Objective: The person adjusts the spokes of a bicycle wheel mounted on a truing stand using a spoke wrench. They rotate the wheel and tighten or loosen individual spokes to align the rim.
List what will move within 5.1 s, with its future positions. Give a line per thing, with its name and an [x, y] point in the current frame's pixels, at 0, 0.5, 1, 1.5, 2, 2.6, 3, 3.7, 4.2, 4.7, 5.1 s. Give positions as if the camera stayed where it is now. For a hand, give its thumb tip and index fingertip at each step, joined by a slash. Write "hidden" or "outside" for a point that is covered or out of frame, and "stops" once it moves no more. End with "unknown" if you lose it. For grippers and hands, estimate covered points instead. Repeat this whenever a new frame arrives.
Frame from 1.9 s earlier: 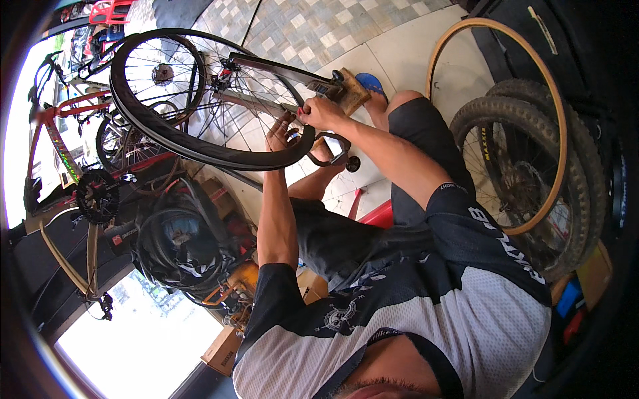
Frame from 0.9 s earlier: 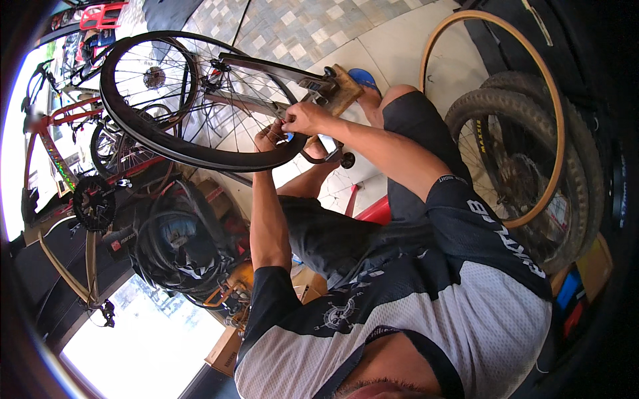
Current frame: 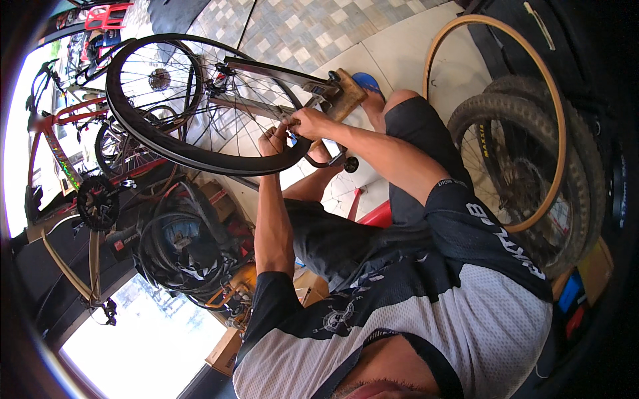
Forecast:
small red spoke wrench: [293, 122] [285, 111] stops
left hand: [284, 123]/[287, 130] [258, 136]/[263, 139] [278, 130]/[277, 132] [284, 125]/[285, 127] [282, 126]/[284, 128] [282, 126]/[283, 130] [281, 127]/[283, 131] [279, 130]/[281, 133] stops
right hand: [290, 128]/[293, 125] [286, 111]/[292, 107] [285, 111]/[292, 107] [286, 112]/[293, 108] [286, 114]/[293, 111] stops

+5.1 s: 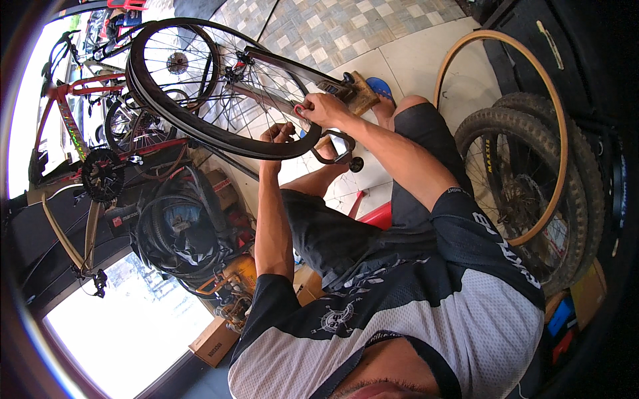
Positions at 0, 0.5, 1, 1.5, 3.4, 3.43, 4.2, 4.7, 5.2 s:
small red spoke wrench: [300, 109] [301, 109] [300, 109] [297, 117] stops
right hand: [301, 112]/[308, 108] [302, 113]/[309, 109] [302, 113]/[309, 108] [297, 124]/[303, 119] [298, 133]/[299, 127] [298, 132]/[299, 127] [296, 130]/[303, 124] [300, 129]/[304, 123] [297, 128]/[296, 124]

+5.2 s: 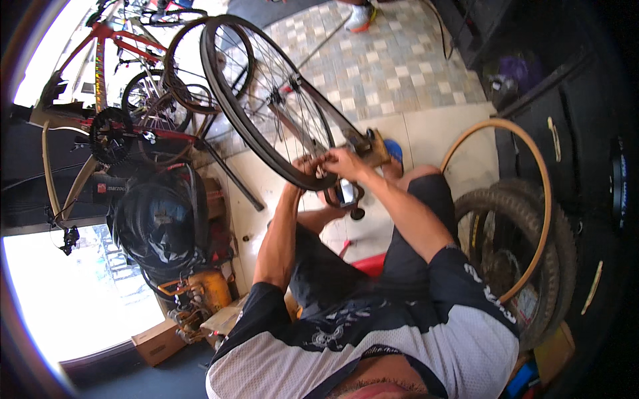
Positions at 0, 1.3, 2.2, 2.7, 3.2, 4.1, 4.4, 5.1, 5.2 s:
left hand: [324, 165]/[314, 169] [323, 152]/[325, 153] [311, 154]/[315, 155] [306, 152]/[315, 155] [323, 157]/[325, 165] [327, 157]/[320, 167] [312, 153]/[314, 161] [317, 155]/[318, 157] [316, 154]/[319, 157]
right hand: [321, 166]/[321, 163] [333, 156]/[340, 153] [330, 163]/[336, 160] [325, 164]/[332, 161] [327, 165]/[330, 161] [327, 165]/[328, 160] [327, 160]/[332, 158] [322, 166]/[328, 162] [322, 167]/[328, 163]

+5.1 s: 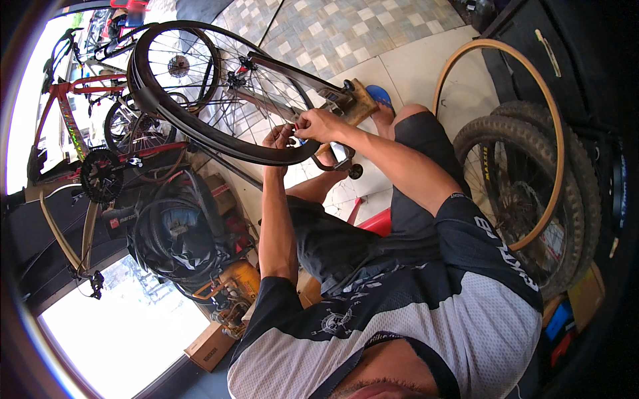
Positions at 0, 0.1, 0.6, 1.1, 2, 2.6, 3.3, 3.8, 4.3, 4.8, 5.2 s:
black bicycle wheel: [225, 89] [225, 88] [229, 90] [229, 90] [236, 90] stops
small red spoke wrench: [298, 126] [298, 126] [299, 126] [299, 124] [303, 110] stops
left hand: [288, 125]/[291, 127] [288, 124]/[293, 126] [290, 123]/[301, 126] [290, 122]/[295, 130] [185, 117]/[187, 115] [268, 147]/[259, 146] [252, 146]/[238, 146] [249, 139]/[235, 141] [268, 145]/[251, 144] [282, 150]/[266, 149] [260, 144]/[244, 146]
right hand: [296, 136]/[303, 129] [296, 137]/[303, 129] [300, 140]/[302, 131] [298, 136]/[300, 130] [303, 119]/[306, 112] [304, 119]/[307, 111] stops

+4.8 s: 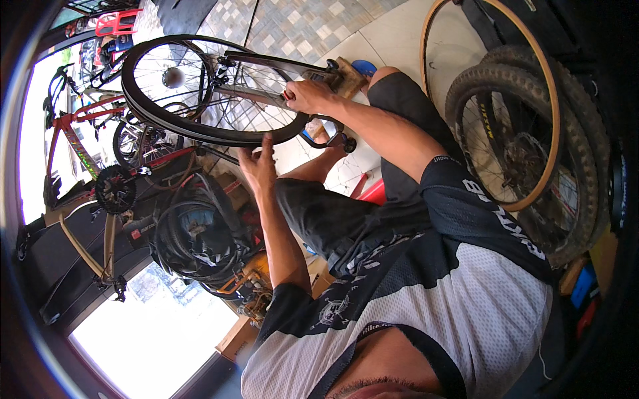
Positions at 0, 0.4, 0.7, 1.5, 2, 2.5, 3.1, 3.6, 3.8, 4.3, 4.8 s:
small red spoke wrench: [287, 95] [287, 96] [287, 96] [287, 97] [289, 95] [294, 101] [288, 109] stops
left hand: [265, 135]/[253, 136] [241, 132]/[231, 137] [247, 132]/[236, 136] [230, 132]/[226, 138] [228, 132]/[229, 142] [211, 145]/[228, 142] [281, 108]/[284, 107] [295, 111]/[292, 120] [292, 110]/[291, 113] [285, 108]/[290, 119] [286, 110]/[290, 118]
right hand: [290, 103]/[293, 97] [291, 103]/[293, 97] [290, 104]/[293, 98] [291, 104]/[293, 98] [291, 104]/[294, 97] [294, 110]/[299, 103] [290, 119]/[297, 113] stops

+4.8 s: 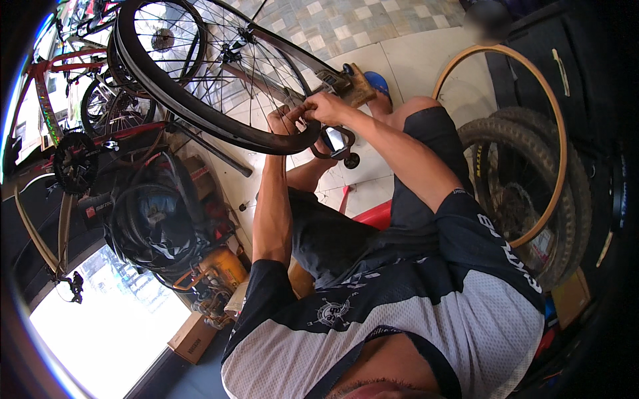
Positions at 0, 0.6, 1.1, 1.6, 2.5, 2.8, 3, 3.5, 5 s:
black bicycle wheel: [218, 65] [219, 63] [219, 66] [219, 66] [221, 63] [220, 64] [219, 65] [223, 62] [257, 45]
small red spoke wrench: [304, 107] [307, 102] [305, 105] [301, 109] [308, 105] [307, 101] [300, 108] [302, 110] [321, 77]
left hand: [298, 106]/[299, 115] [296, 104]/[296, 108] [301, 109]/[301, 117] [296, 105]/[295, 120] [306, 105]/[303, 116] [287, 102]/[292, 107] [293, 102]/[294, 104] [298, 107]/[297, 122] [310, 90]/[311, 96]
right hand: [303, 116]/[303, 112] [304, 111]/[311, 107] [303, 114]/[304, 111] [300, 113]/[301, 111] [306, 112]/[306, 108] [306, 108]/[312, 105] [299, 117]/[307, 114] [302, 117]/[306, 112] [322, 79]/[324, 76]

